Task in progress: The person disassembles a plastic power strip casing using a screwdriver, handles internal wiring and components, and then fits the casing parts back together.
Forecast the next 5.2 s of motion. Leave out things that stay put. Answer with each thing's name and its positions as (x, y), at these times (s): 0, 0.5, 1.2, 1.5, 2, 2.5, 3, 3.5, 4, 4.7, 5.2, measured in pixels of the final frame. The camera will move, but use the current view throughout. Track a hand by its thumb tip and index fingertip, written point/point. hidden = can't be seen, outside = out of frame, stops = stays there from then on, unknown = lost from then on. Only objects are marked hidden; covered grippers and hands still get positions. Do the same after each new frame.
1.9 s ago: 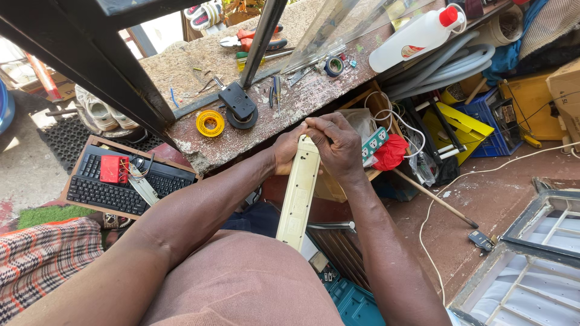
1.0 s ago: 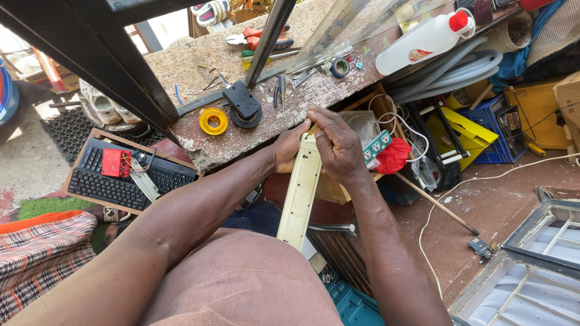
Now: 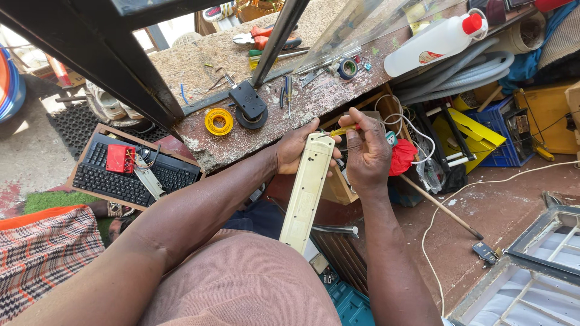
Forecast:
cream plastic power strip: (306, 192) (309, 192) (314, 196) (325, 191) (323, 188) (322, 186) (311, 194) (306, 194) stops
small yellow screwdriver: (343, 130) (358, 149) (333, 198) hidden hidden hidden (373, 153) (350, 145) (345, 145) stops
left hand: (314, 118)/(340, 141) (312, 114)/(343, 142) (313, 113)/(342, 136) (312, 108)/(341, 132) (303, 111)/(334, 124) (336, 137)/(347, 128) (335, 154)/(343, 143) (330, 157)/(337, 145) (328, 158)/(336, 144) (328, 159)/(331, 143) (326, 158)/(328, 143)
right hand: (349, 131)/(351, 111) (370, 132)/(380, 116) (339, 170)/(318, 174) (319, 175)/(320, 175) (314, 189)/(339, 166) (344, 173)/(328, 172) (388, 142)/(386, 133) (356, 139)/(361, 133) (347, 143)/(355, 140) (341, 151)/(346, 144) (337, 145)/(349, 145)

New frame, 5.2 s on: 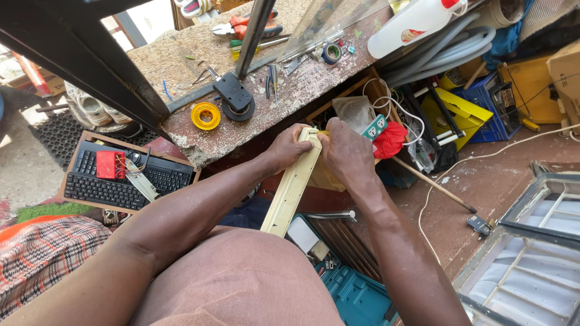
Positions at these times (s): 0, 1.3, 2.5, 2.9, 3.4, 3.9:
cream plastic power strip: (293, 183) (290, 181) (289, 176) (290, 172) (294, 173) (299, 172)
small yellow screwdriver: (324, 133) hidden hidden hidden (325, 155) (316, 168)
left hand: (312, 146)/(311, 131) (312, 144)/(313, 129) (310, 137)/(309, 123) (307, 134)/(308, 119) (304, 128)/(314, 113) (306, 122)/(313, 112)
right hand: (318, 131)/(331, 130) (315, 125)/(328, 126) (309, 121)/(322, 120) (308, 121)/(321, 122) (313, 148)/(312, 145) (309, 171)/(308, 161)

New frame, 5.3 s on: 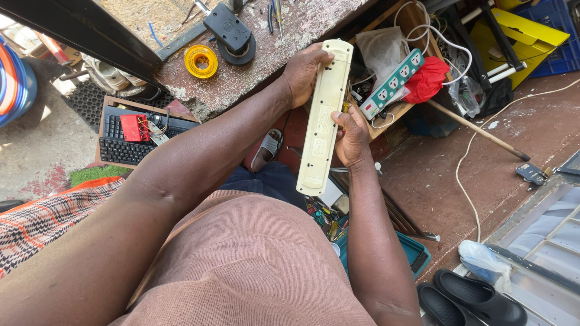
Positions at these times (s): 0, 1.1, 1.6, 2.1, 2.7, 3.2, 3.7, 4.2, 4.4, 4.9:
cream plastic power strip: (324, 118) (325, 111) (326, 109) (326, 114) (311, 119) (309, 122) (308, 120) (308, 122) (307, 119) (315, 117)
small yellow screwdriver: (345, 108) (349, 98) (351, 99) (350, 102) (331, 15) (315, 4) outside outside (313, 13) (377, 81)
left hand: (330, 56)/(339, 50) (324, 55)/(342, 62) (329, 56)/(347, 63) (332, 62)/(348, 67) (318, 64)/(328, 63) (316, 65)/(323, 63) (317, 63)/(325, 63) (316, 64)/(325, 66) (318, 67)/(326, 68) (322, 75)/(335, 67)
right hand: (337, 114)/(332, 100) (346, 104)/(337, 91) (351, 102)/(339, 91) (341, 108)/(340, 90) (322, 12)/(317, 12) (277, 9)/(287, 9) (287, 10)/(293, 12) outside outside (355, 74)/(355, 65)

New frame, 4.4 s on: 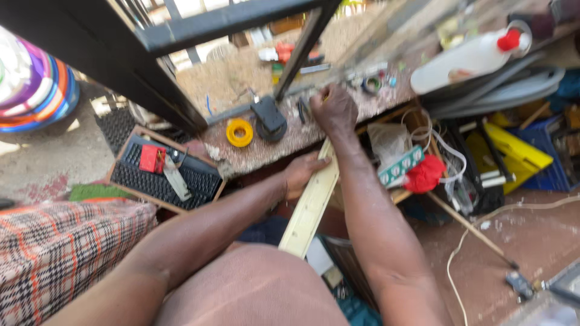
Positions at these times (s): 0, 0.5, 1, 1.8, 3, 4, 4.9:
cream plastic power strip: (311, 201) (318, 202) (321, 202) (321, 203) (327, 201) stops
small yellow screwdriver: (334, 119) (378, 185) (358, 198) (360, 196) (366, 189) (357, 181) (359, 180)
left hand: (329, 161)/(336, 161) (332, 169)/(343, 163) (332, 173)/(343, 163) (332, 173)/(341, 164) (335, 180)/(340, 160) stops
right hand: (318, 93)/(323, 94) (360, 176)/(361, 168) (340, 191)/(345, 187) (342, 187)/(344, 186) (360, 189)/(369, 181) (359, 181)/(363, 176) (360, 180)/(364, 176)

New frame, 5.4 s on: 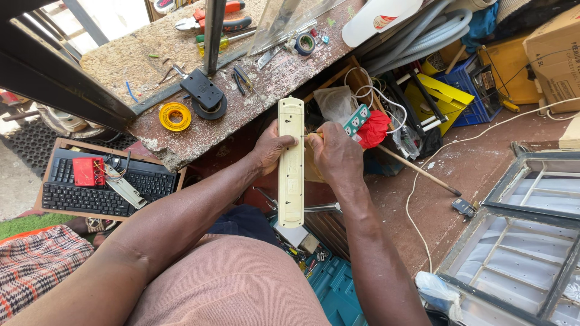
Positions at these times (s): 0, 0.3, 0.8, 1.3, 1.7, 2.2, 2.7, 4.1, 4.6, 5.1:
cream plastic power strip: (291, 163) (291, 163) (296, 164) (290, 161) (253, 136) (229, 145) (216, 141) (214, 136) stops
small yellow screwdriver: (317, 135) (316, 132) hidden hidden hidden hidden hidden (266, 125) (267, 126) hidden
left hand: (295, 142)/(295, 123) (295, 142)/(294, 122) (302, 143)/(300, 123) (303, 138)/(302, 120) (283, 123)/(295, 110) (265, 148)/(272, 108) (254, 144)/(260, 111) (252, 146)/(250, 117) stops
right hand: (309, 137)/(321, 134) (306, 134)/(322, 126) (309, 125)/(318, 128) (307, 118)/(317, 118) (323, 87)/(321, 95) (284, 142)/(274, 96) (276, 136)/(269, 103) (258, 131)/(263, 117) (259, 132)/(264, 120) (248, 131)/(264, 115)

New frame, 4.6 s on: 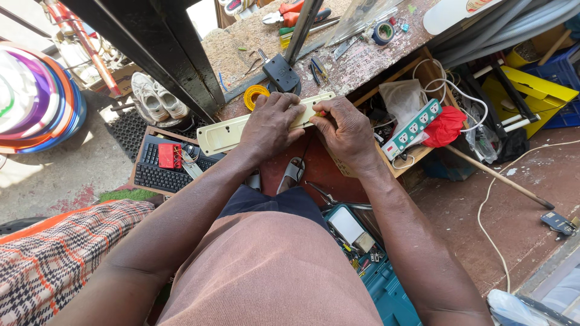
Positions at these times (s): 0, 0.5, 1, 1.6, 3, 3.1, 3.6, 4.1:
right hand: (311, 119)/(317, 107) (300, 118)/(317, 103) (305, 118)/(317, 107) (306, 123)/(321, 107) (301, 122)/(314, 118) (300, 116)/(319, 118) (302, 115)/(309, 107) (299, 117)/(318, 115)

